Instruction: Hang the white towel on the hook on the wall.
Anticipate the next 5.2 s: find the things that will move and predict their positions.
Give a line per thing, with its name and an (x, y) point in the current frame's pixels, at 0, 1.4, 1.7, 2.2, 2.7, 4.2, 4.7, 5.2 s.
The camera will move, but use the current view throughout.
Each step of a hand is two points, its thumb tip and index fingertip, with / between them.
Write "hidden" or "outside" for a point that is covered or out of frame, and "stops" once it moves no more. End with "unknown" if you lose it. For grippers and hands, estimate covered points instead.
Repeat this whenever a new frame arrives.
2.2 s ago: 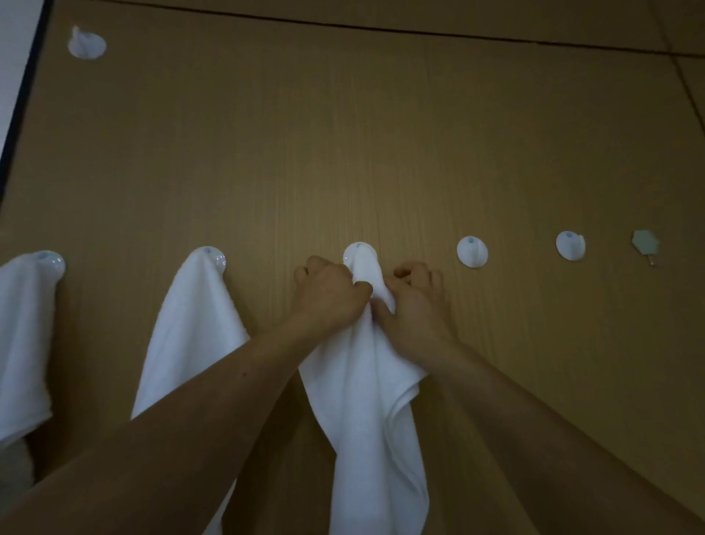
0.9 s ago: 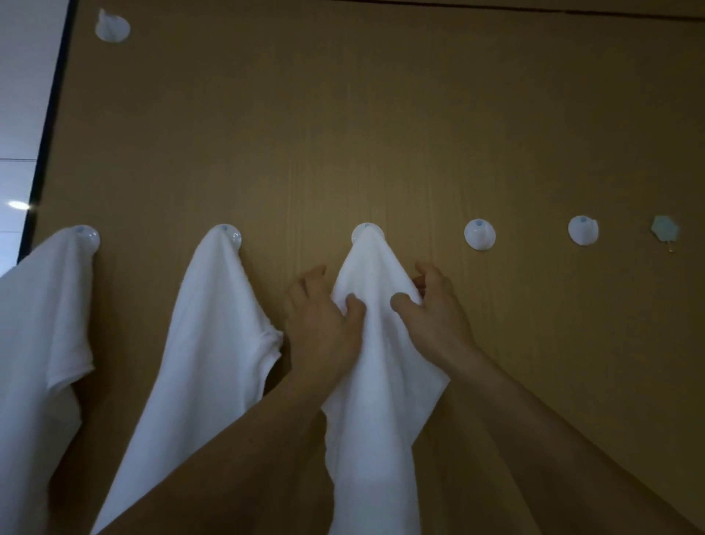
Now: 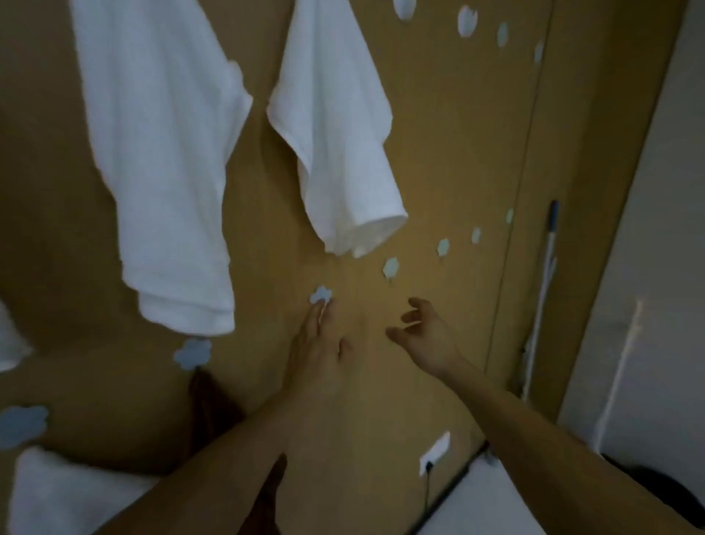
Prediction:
left hand: (344, 334)/(331, 298) outside outside outside outside outside outside outside
right hand: (383, 328)/(408, 298) outside outside outside outside unknown

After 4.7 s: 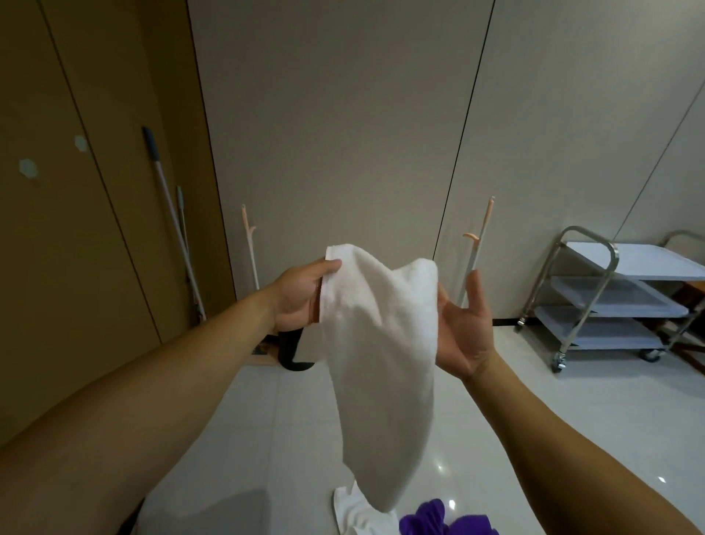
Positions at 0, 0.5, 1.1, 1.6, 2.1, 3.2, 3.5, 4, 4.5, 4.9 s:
white towel: (380, 364) (385, 373) (391, 387) (388, 361) (371, 371) (345, 384) (345, 374) (323, 374) (218, 381) (122, 322)
left hand: (339, 264)/(357, 273) (359, 308)/(368, 304) (344, 288)/(344, 302) (292, 263)/(299, 274) (283, 296)/(286, 295) (230, 305)/(238, 292) (217, 316)/(230, 301) (184, 336)/(182, 333) (48, 338)/(50, 351) outside
right hand: (465, 270)/(410, 269) (429, 290)/(411, 294) (460, 301)/(438, 295) (477, 318)/(475, 312) (473, 331)/(470, 317) (441, 330)/(430, 322) (429, 311)/(427, 304) (391, 296)/(394, 295) (299, 278)/(301, 273) (150, 237)/(155, 225)

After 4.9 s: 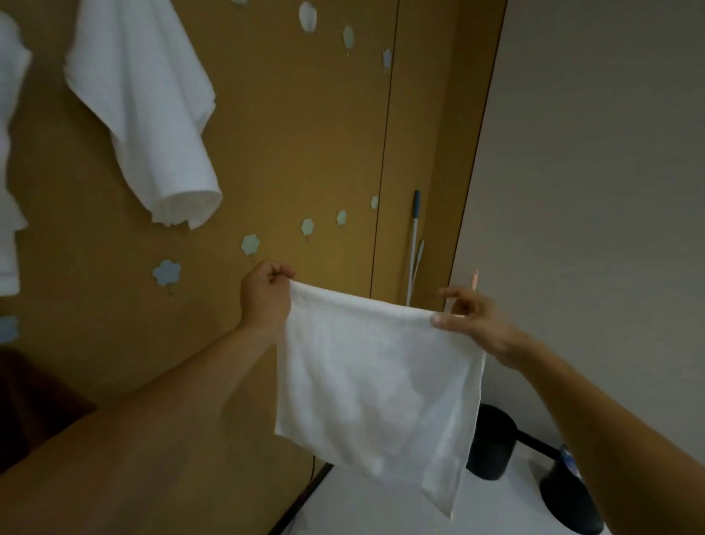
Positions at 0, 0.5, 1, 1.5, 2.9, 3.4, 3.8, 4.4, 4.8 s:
white towel: (377, 386) (313, 280) (360, 174) (313, 102) (290, 95) (300, 109) (304, 106) (260, 187) (260, 187)
left hand: (279, 282)/(293, 274) (313, 258)/(298, 264) (286, 150)/(287, 155) outside (251, 2)/(248, 14) (259, 34)/(253, 54) (271, 108)/(246, 98) (274, 221)/(257, 218) (333, 333)/(318, 327)
right hand: (427, 315)/(431, 301) (365, 226)/(363, 235) (327, 157)/(335, 156) (284, 1)/(291, 3) (253, 4)/(254, 23) (260, 42)/(261, 45) (266, 117)/(269, 101) (302, 203)/(306, 203) (354, 319)/(366, 318)

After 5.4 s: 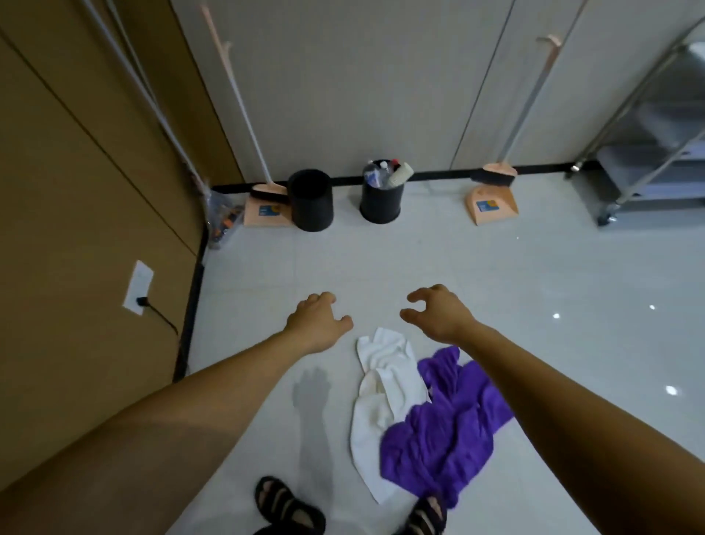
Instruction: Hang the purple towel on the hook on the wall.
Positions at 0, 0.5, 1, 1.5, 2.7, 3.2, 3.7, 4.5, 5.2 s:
purple towel: (479, 408) (479, 408) (483, 415) (471, 397) (442, 498) outside outside (271, 477) (264, 452)
left hand: (351, 316)/(332, 296) (414, 416)/(399, 403) (419, 432)/(411, 426) (469, 389)/(468, 390) (369, 501)/(371, 506) outside/(296, 474) outside/(33, 494) outside outside
right hand: (401, 311)/(409, 298) (458, 420)/(462, 423) (459, 433)/(467, 437) (462, 404)/(470, 408) (436, 423)/(431, 386) (289, 393)/(327, 399) (329, 350)/(308, 349) (466, 194)/(477, 187) (402, 234)/(400, 257)

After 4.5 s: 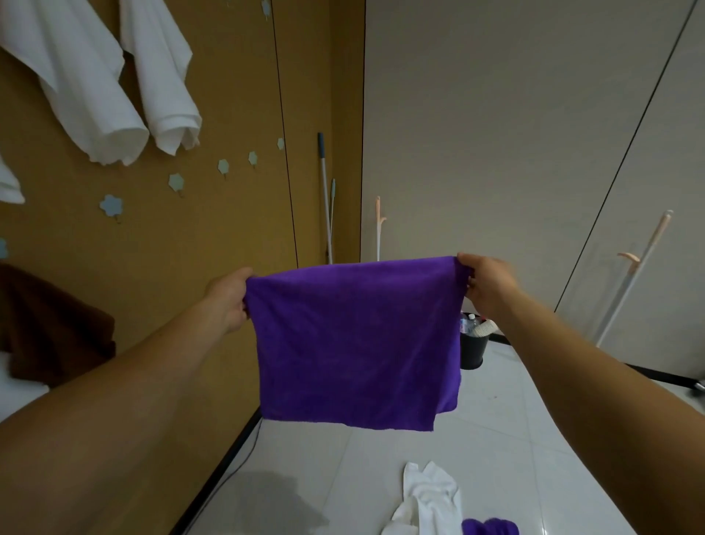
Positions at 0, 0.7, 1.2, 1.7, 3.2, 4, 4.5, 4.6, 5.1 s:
purple towel: (358, 344) (356, 343) (339, 363) (270, 325) (160, 258) (153, 270) (155, 270) (154, 274) (156, 281)
left hand: (259, 276)/(258, 278) (263, 294)/(262, 277) (234, 318)/(222, 298) (172, 282)/(158, 289) (99, 210)/(97, 229) (118, 241)/(113, 255) (133, 241)/(119, 227) (133, 248)/(122, 238) (145, 294)/(130, 291)
right hand: (453, 260)/(459, 261) (434, 275)/(433, 288) (390, 299)/(394, 293) (322, 245)/(331, 247) (142, 201)/(151, 210) (132, 228)/(147, 229) (143, 247)/(125, 233) (144, 251)/(130, 242) (183, 280)/(173, 275)

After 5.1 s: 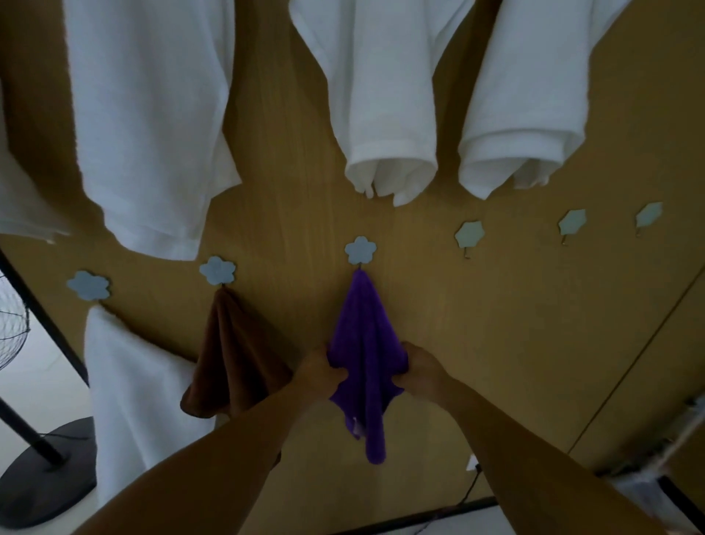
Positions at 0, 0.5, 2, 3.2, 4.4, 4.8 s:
purple towel: (367, 359) (378, 375) stops
left hand: (343, 373)/(337, 353) (345, 470)/(349, 436) outside unknown
right hand: (397, 380)/(391, 360) (422, 503)/(444, 478) outside unknown

